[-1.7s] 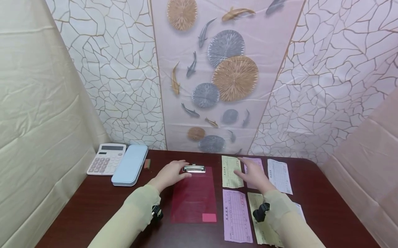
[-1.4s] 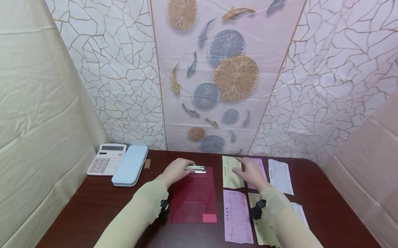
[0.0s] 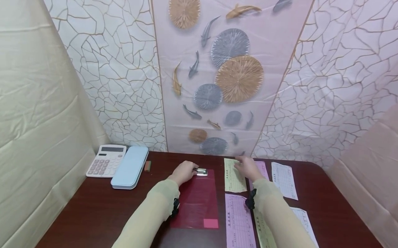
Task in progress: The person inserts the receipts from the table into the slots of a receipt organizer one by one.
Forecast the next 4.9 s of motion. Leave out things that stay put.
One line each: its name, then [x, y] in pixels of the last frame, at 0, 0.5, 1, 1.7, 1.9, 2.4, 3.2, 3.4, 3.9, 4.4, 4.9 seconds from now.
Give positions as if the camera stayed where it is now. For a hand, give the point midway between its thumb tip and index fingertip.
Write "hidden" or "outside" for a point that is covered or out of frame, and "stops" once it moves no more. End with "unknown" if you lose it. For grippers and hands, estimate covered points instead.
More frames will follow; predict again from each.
small yellow receipt: [235, 175] [235, 176] [229, 175] [228, 175] [229, 174] [231, 173] [236, 172] [238, 171] [235, 175] [226, 180] [214, 184]
right hand: [238, 161] [239, 162] [240, 163] [241, 164] [242, 163] [245, 163] [255, 164] [257, 165] [252, 174] [245, 178] [234, 182]

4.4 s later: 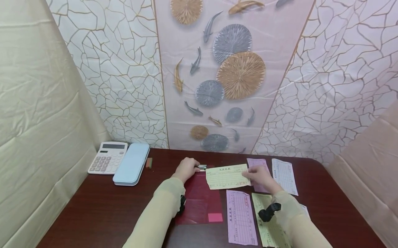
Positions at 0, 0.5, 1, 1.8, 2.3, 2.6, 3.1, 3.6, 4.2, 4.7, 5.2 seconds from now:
small yellow receipt: [228, 176] [215, 181] [209, 184] [201, 182] [200, 180] [201, 180] [201, 179] [202, 179] [201, 175] stops
right hand: [246, 174] [235, 179] [228, 181] [218, 180] [217, 178] [217, 177] [217, 176] [217, 176] [216, 173] stops

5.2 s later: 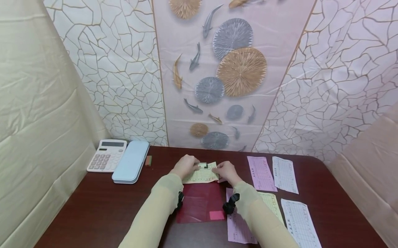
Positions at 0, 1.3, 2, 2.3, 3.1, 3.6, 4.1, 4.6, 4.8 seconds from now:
small pink receipt: [262, 174] [262, 174] [262, 174] [258, 174] [256, 173] [251, 173] [250, 172] [248, 169] [248, 168]
right hand: [217, 171] [241, 165] [256, 161] [259, 158] [259, 158] [260, 160] [264, 159] stops

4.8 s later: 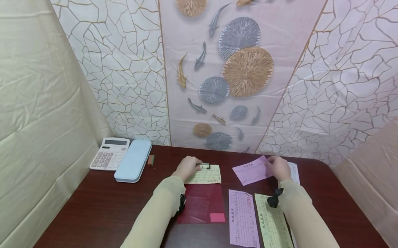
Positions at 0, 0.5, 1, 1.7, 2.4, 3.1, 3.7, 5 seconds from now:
small pink receipt: [252, 170] [252, 168] [253, 168] [248, 166] [231, 172] [219, 180] [207, 181] [202, 180]
right hand: [269, 161] [270, 162] [272, 164] [270, 162] [251, 169] [238, 178] [227, 178] [219, 178]

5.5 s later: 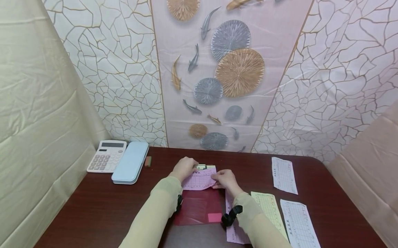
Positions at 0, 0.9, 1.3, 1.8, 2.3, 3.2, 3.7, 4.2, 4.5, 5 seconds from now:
right hand: [215, 176] [215, 176] [215, 175] [215, 173] [215, 171] [226, 170] [242, 167] [259, 168] [268, 168] [279, 165]

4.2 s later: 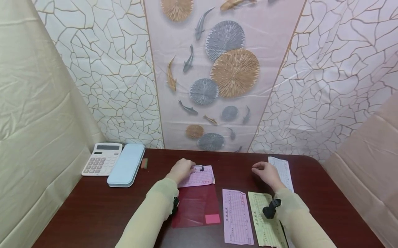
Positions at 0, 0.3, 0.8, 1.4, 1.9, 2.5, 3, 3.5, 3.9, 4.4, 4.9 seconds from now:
small white receipt: [282, 172] [282, 172] [276, 174] [276, 174] [276, 177] [277, 178] [273, 179] [270, 173] [270, 172] [270, 168] [268, 165]
right hand: [256, 168] [264, 167] [275, 165] [280, 165] [285, 165] [288, 167] [290, 169] [292, 167] [292, 168] [293, 164] [293, 165]

